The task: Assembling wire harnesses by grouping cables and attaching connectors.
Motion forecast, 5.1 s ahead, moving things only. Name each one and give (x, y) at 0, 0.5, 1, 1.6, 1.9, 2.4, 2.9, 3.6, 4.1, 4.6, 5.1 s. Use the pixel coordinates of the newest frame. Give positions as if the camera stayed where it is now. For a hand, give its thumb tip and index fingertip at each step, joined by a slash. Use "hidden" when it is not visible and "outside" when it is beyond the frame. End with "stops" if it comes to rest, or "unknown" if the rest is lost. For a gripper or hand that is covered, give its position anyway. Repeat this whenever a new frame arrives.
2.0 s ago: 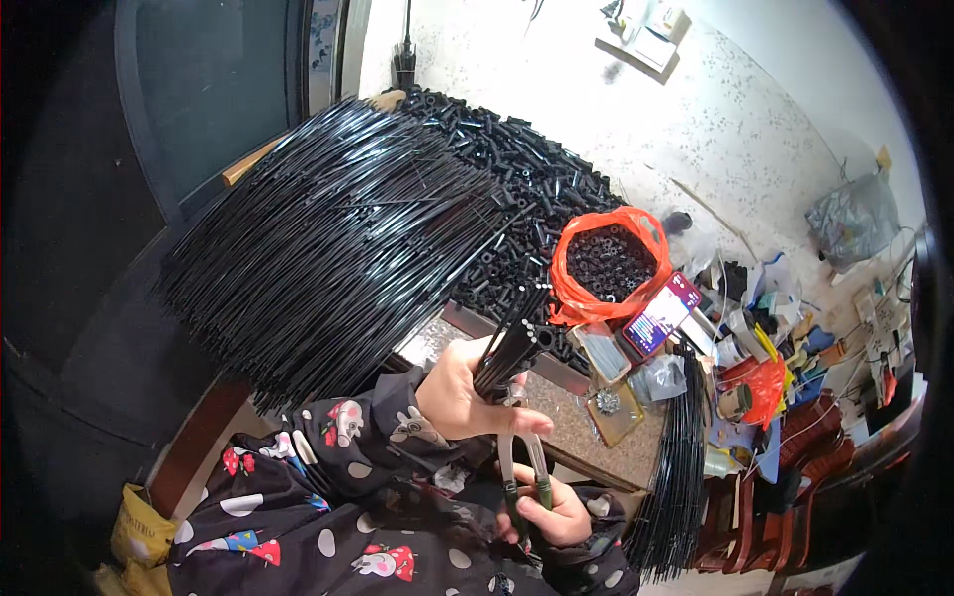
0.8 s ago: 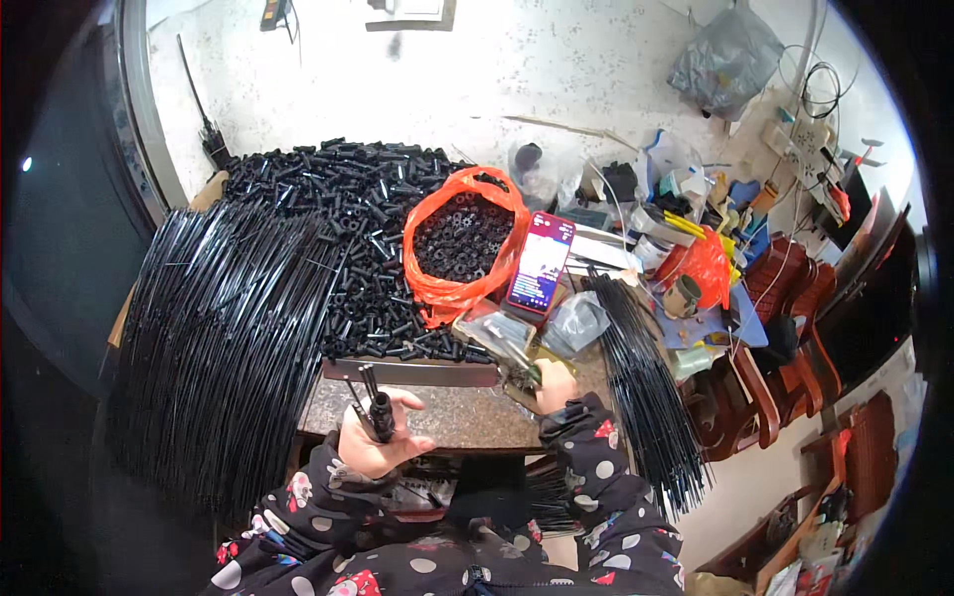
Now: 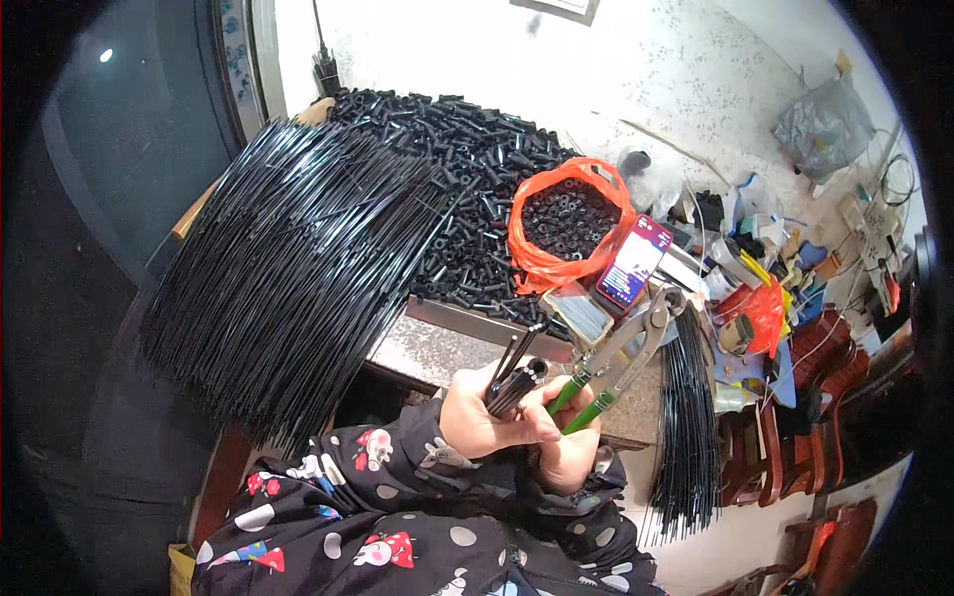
green-handled pliers: (611, 365) (567, 397) (507, 441) (516, 425) (512, 425) (544, 380) (553, 388) stops
bundle of black ribs with runner: (510, 380) (480, 372) (456, 329) (463, 344) (431, 325) (423, 343) (304, 359) (524, 450) (527, 412) (566, 383) (563, 386)
left hand: (551, 432)/(543, 365) (524, 420)/(513, 347) (500, 401)/(499, 348) (493, 388)/(476, 372) (496, 384)/(474, 358) (471, 374)/(469, 338) (185, 280)/(212, 305) (460, 457)/(443, 449) (549, 421)/(527, 414) (541, 247)/(541, 245) (544, 297)/(551, 293)
right hand: (529, 406)/(546, 394) (505, 402)/(521, 391) (506, 474)/(491, 449) (516, 465)/(519, 448) (501, 461)/(498, 421) (545, 413)/(561, 399) (565, 419)/(582, 393) (615, 432)/(615, 425) (563, 415)/(574, 409) (606, 361)/(606, 354) (599, 370)/(599, 362)

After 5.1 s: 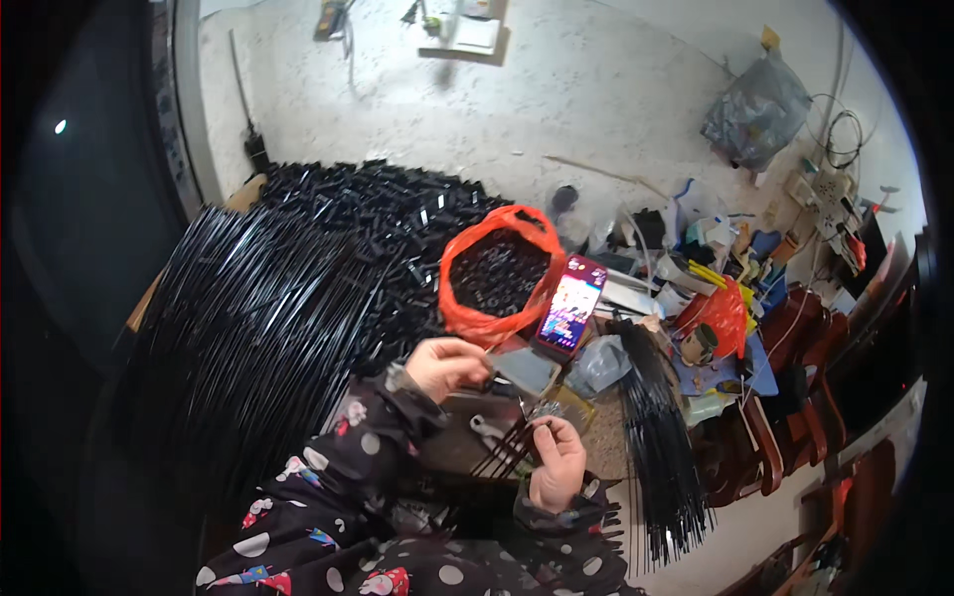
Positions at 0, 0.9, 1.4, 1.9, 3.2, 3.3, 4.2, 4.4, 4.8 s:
bundle of black ribs with runner: (504, 450) (440, 578) (482, 553) (473, 560) (415, 501) (417, 503) (421, 533) (408, 541) (424, 521)
black plastic notched cap: hidden hidden hidden hidden (474, 480) (475, 480) (430, 520) (412, 506) (419, 497)
left hand: (474, 361)/(481, 355) (462, 299)/(472, 286) (459, 278)/(464, 272) (499, 434)/(510, 424) (434, 501)/(432, 491) (437, 499)/(437, 488) (422, 526)/(460, 520) (398, 513)/(436, 512) (427, 511)/(432, 494)
right hand: (539, 428)/(539, 419) (439, 590)/(439, 575) (478, 568)/(475, 551) (481, 544)/(478, 534) (472, 496)/(472, 470) (474, 496)/(475, 470) (425, 531)/(460, 462) (429, 528)/(461, 484) (458, 530)/(467, 519)

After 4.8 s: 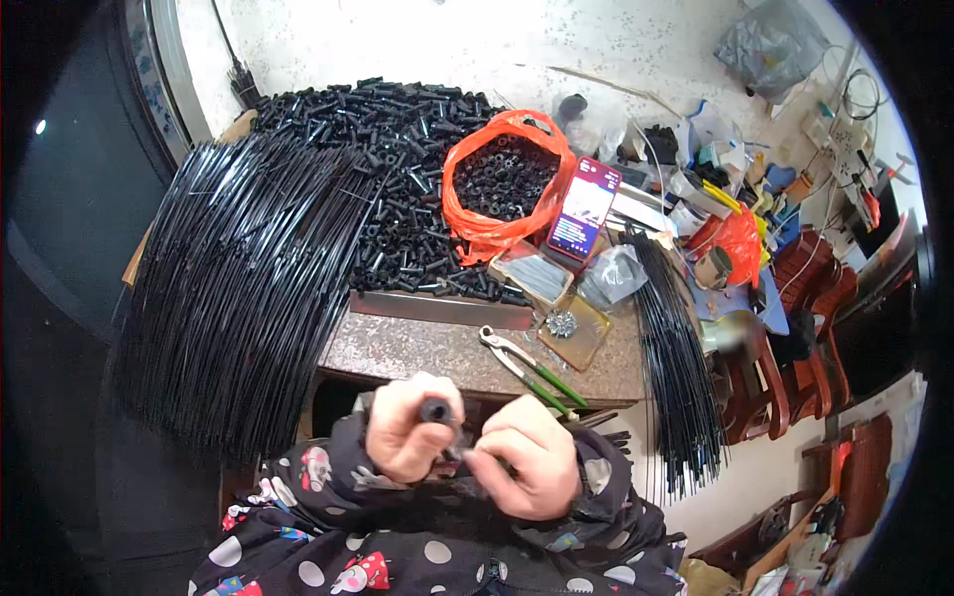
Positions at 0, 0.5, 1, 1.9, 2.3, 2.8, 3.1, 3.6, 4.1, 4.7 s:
green-handled pliers: (529, 371) (506, 383) (456, 418) (475, 416) (475, 425) (462, 449) (465, 453) (558, 322) (553, 323) (552, 349)
bundle of black ribs with runner: (440, 440) (414, 388) (354, 389) (377, 385) (401, 386) (393, 391) (419, 390) (410, 385) (419, 387) (452, 425)
black plastic notched cap: (434, 411) (417, 371) (402, 370) (372, 367) (398, 366) (390, 374) (416, 376) (408, 374) (417, 378) (450, 410)
left hand: (444, 426)/(449, 409) (432, 376)/(466, 361) (347, 347)/(399, 329) (416, 383)/(429, 360) (456, 428)/(445, 363) (452, 419)/(437, 369) (460, 387)/(452, 369) (467, 403)/(449, 335) (471, 399)/(462, 354) (506, 440)/(487, 359)
right hand: (477, 451)/(487, 437) (516, 425)/(514, 410) (511, 474)/(505, 452) (504, 447)/(518, 400) (495, 461)/(498, 413) (493, 490)/(463, 446) (462, 500)/(455, 499) (576, 345)/(578, 327) (575, 346)/(573, 327) (476, 413)/(495, 393)

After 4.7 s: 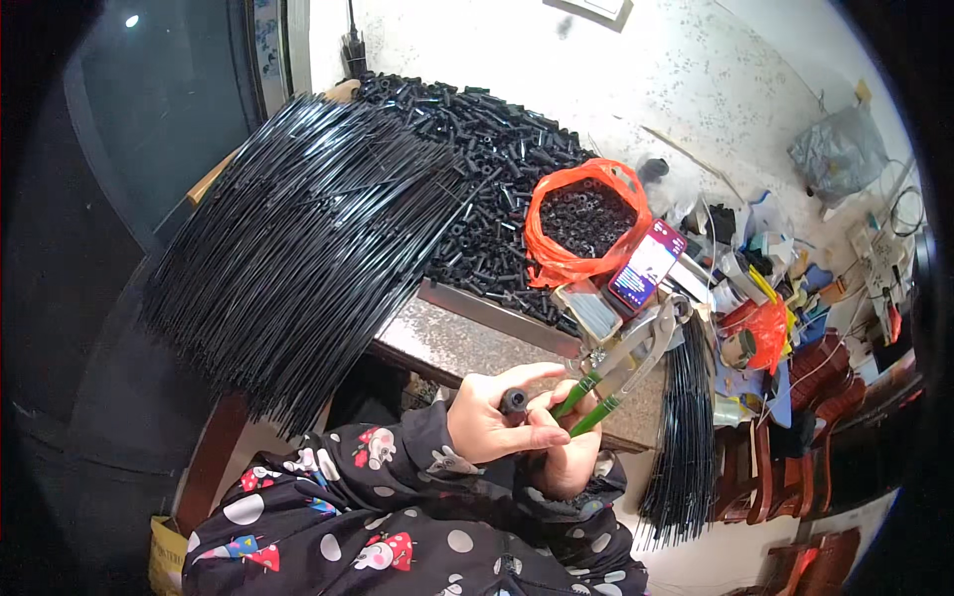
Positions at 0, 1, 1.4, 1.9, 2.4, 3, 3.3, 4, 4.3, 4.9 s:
green-handled pliers: (619, 365) (523, 431) (521, 436) (526, 435) (517, 430) (511, 437) (546, 385) (548, 369) (556, 376) (556, 376)
bundle of black ribs with runner: (513, 414) (453, 354) (470, 368) (470, 372) (453, 361) (462, 377) (447, 372) (441, 378) (665, 413) hidden
black plastic notched cap: (514, 401) (455, 342) (472, 357) (470, 362) (455, 347) (461, 363) (451, 357) (342, 284) hidden hidden
left hand: (558, 436)/(557, 363) (502, 406)/(510, 316) (515, 391)/(510, 357) (513, 381)/(500, 371) (517, 390)/(505, 338) (514, 385)/(507, 360) (506, 374)/(513, 334) (345, 302)/(387, 231) (564, 464)/(562, 419) (589, 480)/(563, 501)
right hand: (535, 409)/(555, 396) (524, 475)/(513, 454) (527, 481)/(506, 438) (528, 478)/(524, 458) (510, 466)/(510, 418) (499, 468)/(501, 422) (541, 430)/(546, 392) (544, 420)/(568, 383) (643, 433)/(672, 404) (664, 400)/(672, 382)

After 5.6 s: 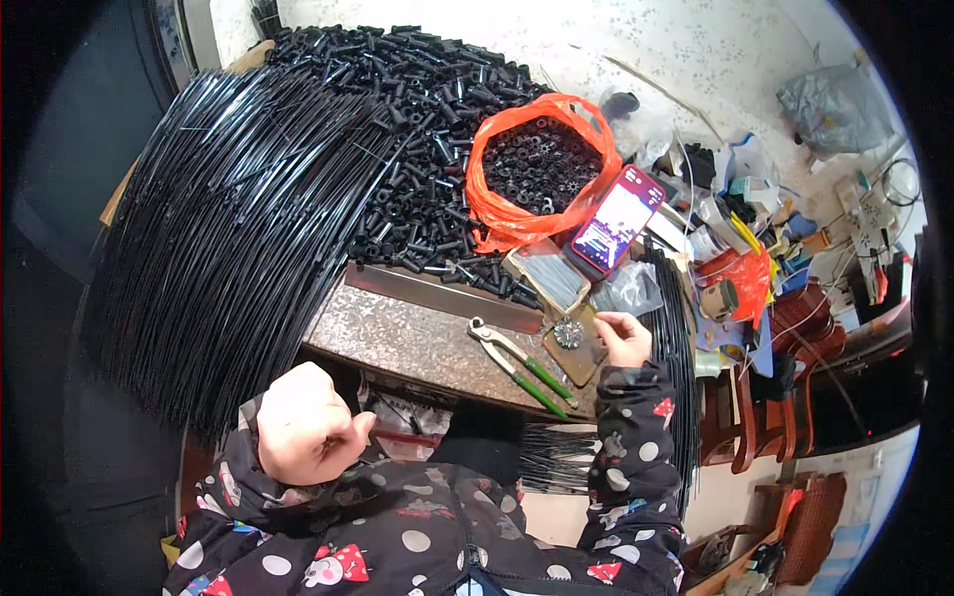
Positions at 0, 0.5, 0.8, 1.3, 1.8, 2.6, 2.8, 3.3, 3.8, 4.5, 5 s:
bundle of thin black ribs: hidden hidden hidden hidden (196, 198) outside (413, 134) (457, 207) (528, 246) (517, 228) (500, 347)
left hand: (364, 414)/(340, 440) (381, 434)/(360, 449) (314, 322)/(313, 315) (204, 225)/(188, 213) (204, 197)/(189, 194) outside (454, 145)/(443, 159) (471, 231)/(505, 232) (251, 245)/(243, 237) (404, 168)/(422, 182) (492, 392)/(507, 377)
right hand: (595, 325)/(597, 318) (591, 336)/(593, 322) (539, 372)/(539, 357) (524, 383)/(514, 373) (520, 384)/(513, 372) (519, 379)/(515, 370) (527, 383)/(525, 374) (438, 426)/(441, 386) (515, 385)/(501, 365) (487, 371)/(488, 346) (520, 358)/(474, 367)

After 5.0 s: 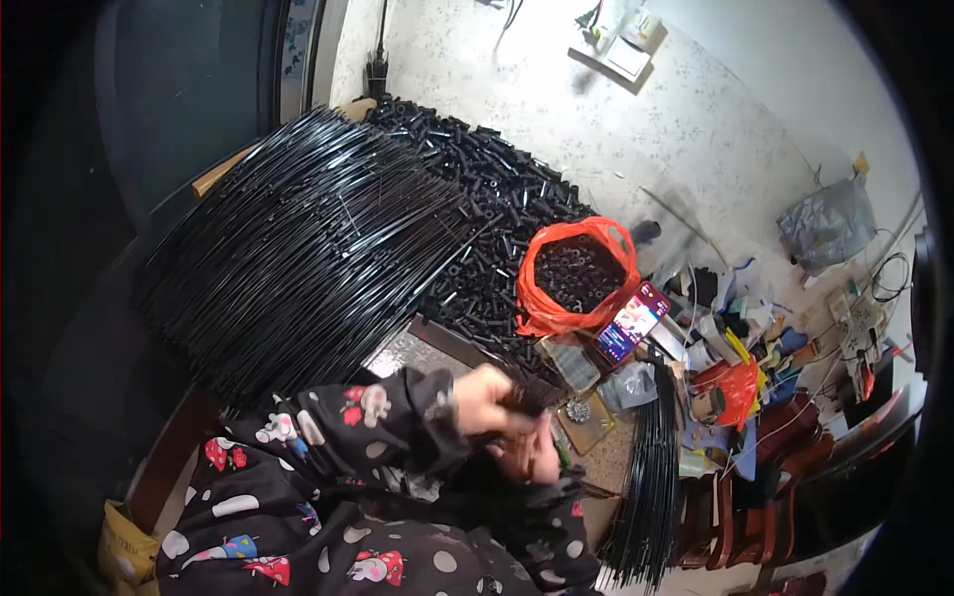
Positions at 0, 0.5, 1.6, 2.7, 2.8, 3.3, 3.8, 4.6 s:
bundle of thin black ribs: (529, 399) (476, 405) (473, 376) (506, 363) (508, 358) (494, 367) (488, 379) (475, 400)
left hand: (523, 428)/(535, 418) (465, 438)/(482, 402) (463, 448)/(486, 437) (499, 434)/(523, 425) (503, 429)/(526, 420) (518, 405)/(529, 396) (518, 420)/(530, 411) (466, 443)/(493, 391)
right hand: (539, 414)/(502, 415) (596, 371)/(532, 360) (486, 417)/(459, 409) (558, 369)/(560, 367) (559, 370)/(562, 367) (551, 419)/(552, 396) (548, 435)/(548, 410) (522, 440)/(505, 415)

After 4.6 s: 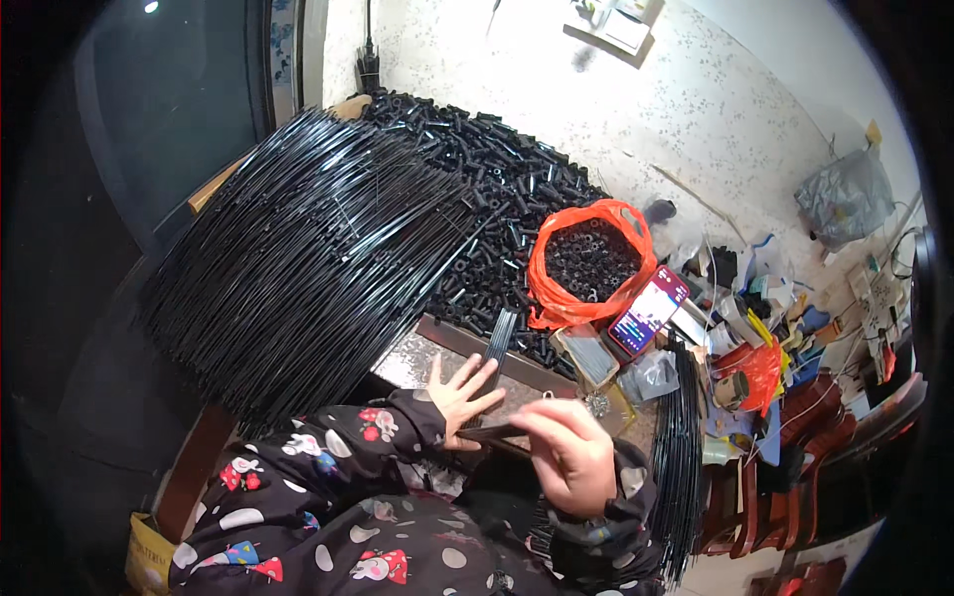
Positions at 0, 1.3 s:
bundle of thin black ribs: (486, 402) (449, 442)
left hand: (481, 444)/(507, 389) (442, 466)/(476, 413)
right hand: (532, 448)/(513, 424) (499, 381)/(494, 370)

